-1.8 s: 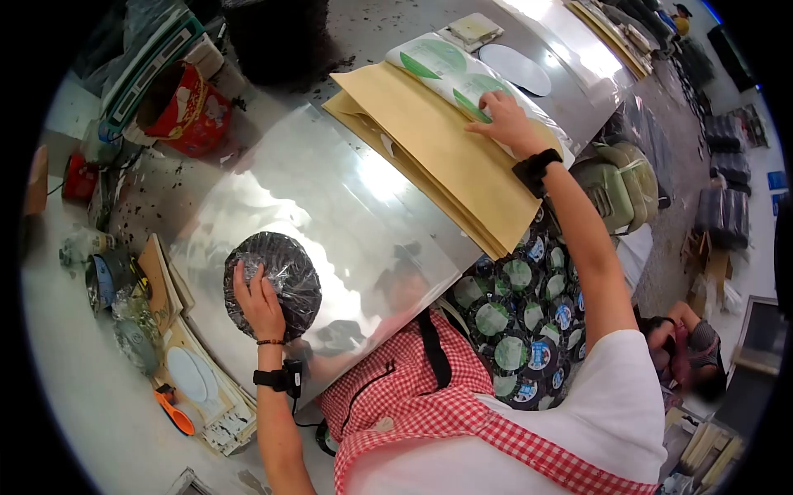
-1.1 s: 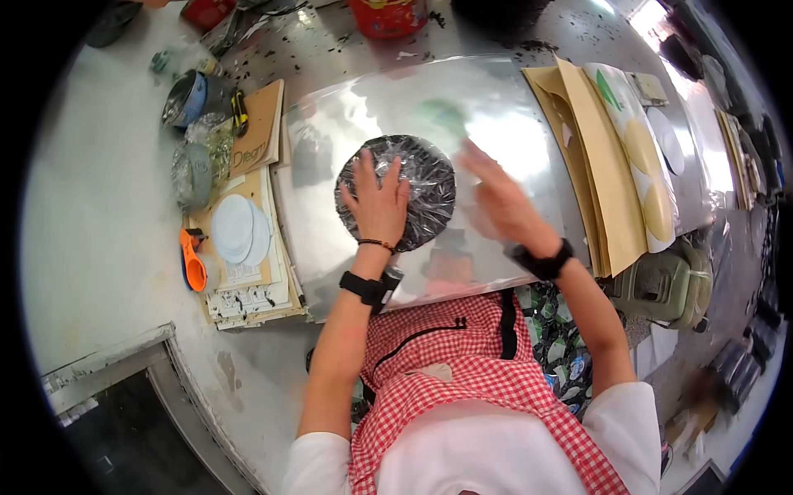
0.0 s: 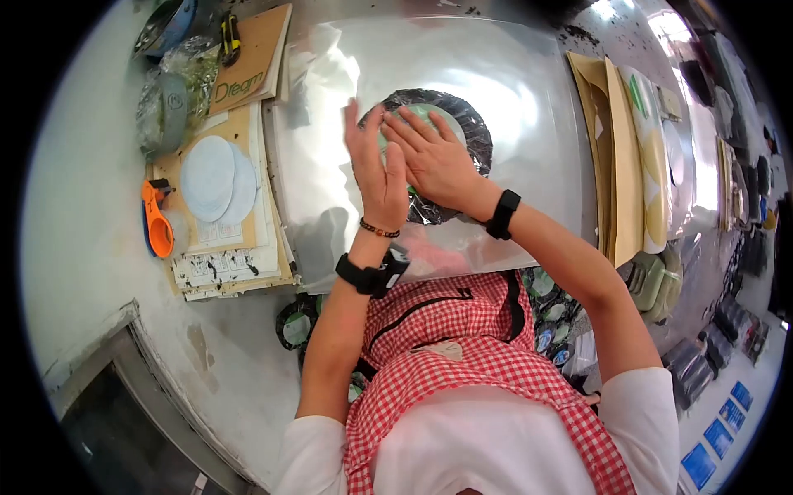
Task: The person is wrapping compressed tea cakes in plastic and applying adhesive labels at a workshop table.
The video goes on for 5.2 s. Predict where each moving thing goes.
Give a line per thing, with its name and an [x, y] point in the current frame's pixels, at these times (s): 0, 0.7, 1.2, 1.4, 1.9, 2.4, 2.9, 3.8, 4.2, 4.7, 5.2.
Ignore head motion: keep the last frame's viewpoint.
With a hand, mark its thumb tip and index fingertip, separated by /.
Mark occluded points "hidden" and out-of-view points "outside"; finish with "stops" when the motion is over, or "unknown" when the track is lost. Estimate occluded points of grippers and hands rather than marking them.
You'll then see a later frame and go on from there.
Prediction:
plastic-wrapped dark tea cake: [424, 156] [312, 191] hidden hidden hidden hidden hidden hidden hidden hidden hidden
round dark tea cake: hidden hidden hidden outside outside hidden [585, 121] [442, 131] stops
round green adhesive label: [423, 146] [312, 186] hidden hidden hidden hidden hidden hidden hidden hidden hidden
round blue and white paper label: [207, 179] [207, 179] [207, 179] [209, 179] [206, 173] [162, 201] [411, 135] hidden hidden hidden hidden
clear plastic wrapping sheet: hidden hidden [429, 141] [429, 141] [429, 141] [429, 141] [429, 141] [433, 143] [427, 142] [424, 131] [423, 126]
left hand: [384, 133]/[369, 103] [273, 216]/[260, 204] [249, 290]/[246, 287] [222, 180]/[211, 177] [217, 172]/[214, 176] [156, 198]/[161, 196] [432, 172]/[429, 134] [377, 266]/[367, 252] [371, 250]/[366, 246] [458, 162]/[419, 123] [448, 145]/[435, 105]
right hand: [397, 158]/[389, 125] [444, 179]/[432, 139] [463, 207]/[456, 159] [485, 213]/[478, 163] outside unknown

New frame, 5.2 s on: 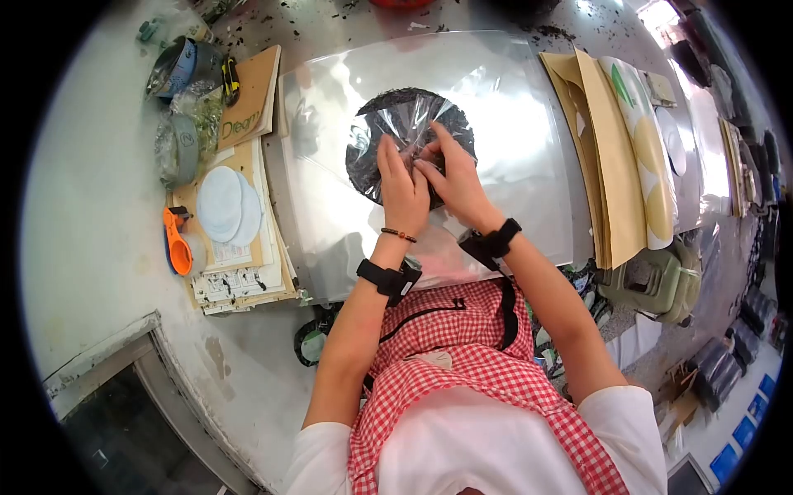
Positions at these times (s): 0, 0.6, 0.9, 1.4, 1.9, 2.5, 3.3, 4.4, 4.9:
round dark tea cake: [410, 148] [407, 149] [409, 148] [413, 145] [410, 149] [417, 153] [415, 154] [400, 161] [399, 161]
round green adhesive label: [624, 84] [624, 84] [624, 84] [624, 84] [624, 84] [627, 85] hidden [407, 151] [415, 153]
label backing sheet: [646, 146] [646, 146] [646, 146] [646, 146] [646, 146] [654, 151] [648, 127] [643, 146] [643, 146]
clear plastic wrapping sheet: [413, 146] [411, 147] [409, 144] [418, 154] [410, 160] [393, 164] [391, 165] [415, 165] [417, 164]
left hand: [421, 161]/[403, 126] [409, 151]/[392, 132] [413, 149]/[393, 125] [416, 146]/[391, 136] [411, 132]/[418, 113] [425, 149]/[433, 129] [422, 149]/[398, 107] [404, 153]/[393, 126] [382, 161]/[361, 127]
right hand: [420, 168]/[421, 131] [421, 150]/[420, 123] [420, 150]/[411, 111] [415, 129]/[419, 87] [427, 172]/[420, 123] [607, 83]/[613, 77] [680, 79]/[680, 78] [393, 134]/[386, 108] [375, 170]/[367, 134]

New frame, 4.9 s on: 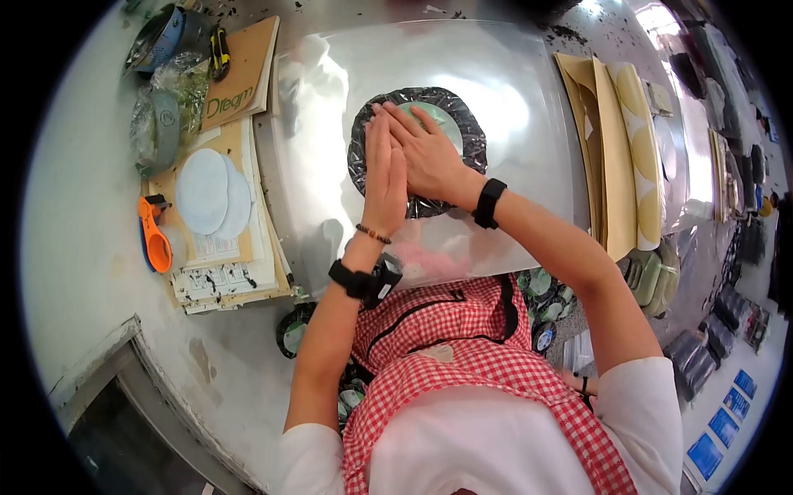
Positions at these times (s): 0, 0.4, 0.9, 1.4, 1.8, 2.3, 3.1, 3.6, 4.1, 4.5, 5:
round dark tea cake: [418, 152] [403, 164] hidden hidden hidden hidden hidden hidden hidden hidden hidden
round dark tea cake: hidden hidden hidden outside outside outside [519, 155] [509, 108] [445, 149] [448, 156] [445, 147]
round green adhesive label: [423, 142] [406, 162] hidden hidden hidden hidden hidden hidden hidden hidden hidden
round blue and white paper label: [202, 191] [202, 191] [202, 191] [204, 193] [202, 192] [206, 189] [271, 181] [420, 154] hidden hidden hidden
clear plastic wrapping sheet: [418, 152] [403, 164] hidden hidden hidden hidden hidden hidden hidden hidden hidden
left hand: [404, 153]/[379, 112] [370, 172]/[344, 149] [286, 415]/[287, 400] [222, 192]/[210, 188] [208, 189]/[206, 192] [212, 186]/[209, 189] [258, 144]/[260, 140] [409, 211]/[406, 166] [368, 277]/[357, 268] [374, 256]/[367, 256] [449, 162]/[417, 129]
right hand: [385, 160]/[378, 120] [441, 176]/[448, 117] [454, 200]/[440, 158] [540, 91]/[545, 60] outside outside [584, 133]/[550, 136] [515, 154]/[514, 116] [444, 209]/[434, 163] [457, 190]/[449, 167] [452, 149]/[459, 132]

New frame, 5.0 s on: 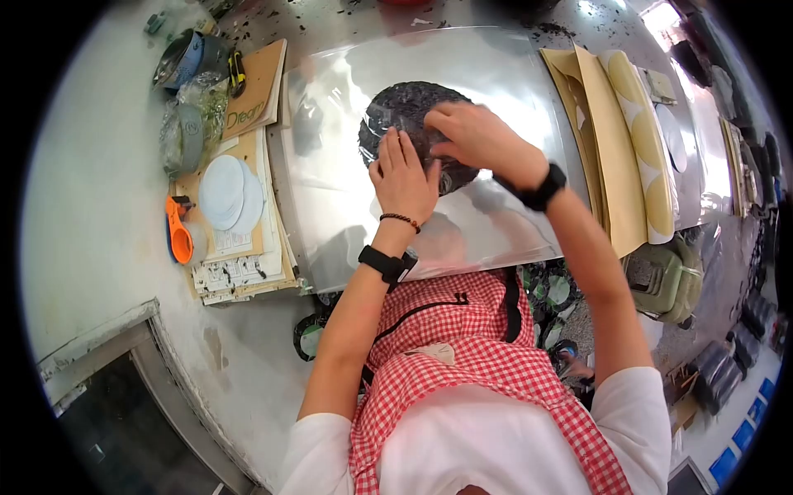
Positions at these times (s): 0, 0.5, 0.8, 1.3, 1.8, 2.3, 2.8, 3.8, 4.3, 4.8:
round dark tea cake: [420, 139] [415, 135] [414, 133] [412, 132] [418, 125] [415, 122] [421, 141] [435, 147] [441, 149] hidden
round green adhesive label: hidden hidden hidden hidden hidden hidden hidden [675, 210] [665, 199] [662, 197]
clear plastic wrapping sheet: [421, 146] [417, 140] [418, 139] [415, 136] [422, 148] [421, 154] [421, 161] [402, 151] [392, 147] hidden
left hand: [438, 158]/[405, 129] [425, 146]/[412, 117] [427, 137]/[416, 126] [421, 137]/[402, 118] [423, 132]/[406, 114] [423, 138]/[413, 97] [431, 138]/[434, 113] unknown
right hand: [434, 143]/[439, 127] [426, 146]/[427, 118] [424, 147]/[427, 123] [428, 145]/[416, 107] [426, 137]/[419, 102] [421, 130]/[425, 86] [433, 192]/[455, 124] [643, 202]/[653, 187] [654, 209]/[656, 208] [646, 206]/[648, 209]

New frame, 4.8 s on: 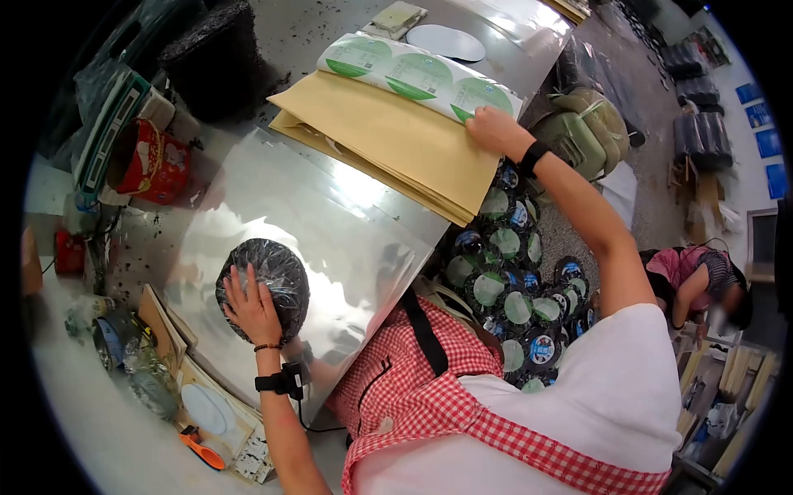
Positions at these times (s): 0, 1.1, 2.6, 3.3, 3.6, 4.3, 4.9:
round dark tea cake: hidden [263, 302] [247, 366] hidden hidden hidden hidden
round dark tea cake: hidden hidden hidden [173, 53] [173, 53] outside [276, 182]
round green adhesive label: [481, 101] [232, 305] [236, 375] hidden hidden hidden hidden
clear plastic wrapping sheet: hidden [263, 302] [247, 366] hidden hidden hidden hidden
right hand: [475, 126]/[479, 126] [274, 284]/[243, 305] [267, 338]/[233, 323] [308, 304]/[278, 295] [187, 93]/[188, 82] outside [307, 124]/[298, 128]

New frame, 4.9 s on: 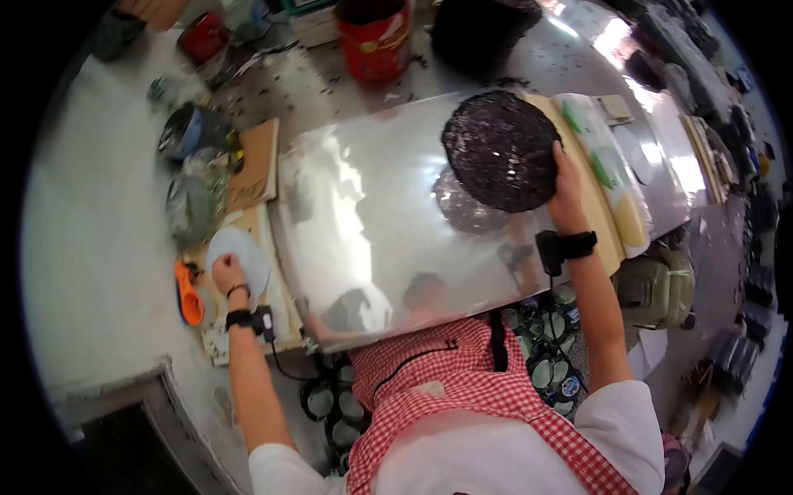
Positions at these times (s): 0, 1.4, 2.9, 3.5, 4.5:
round dark tea cake: [502, 151] [408, 183] [413, 204] [409, 207] [399, 199]
round blue and white paper label: [233, 259] [396, 227] hidden hidden hidden
clear plastic wrapping sheet: [409, 220] [409, 220] [409, 220] [406, 212] [400, 203]
left hand: [234, 251]/[232, 254] [392, 288]/[386, 254] [351, 310]/[346, 300] [353, 287]/[344, 282] [408, 221]/[389, 197]
right hand: [558, 139]/[542, 134] [437, 224]/[413, 208] [434, 265]/[419, 227] [418, 256]/[411, 238] [418, 225]/[424, 192]

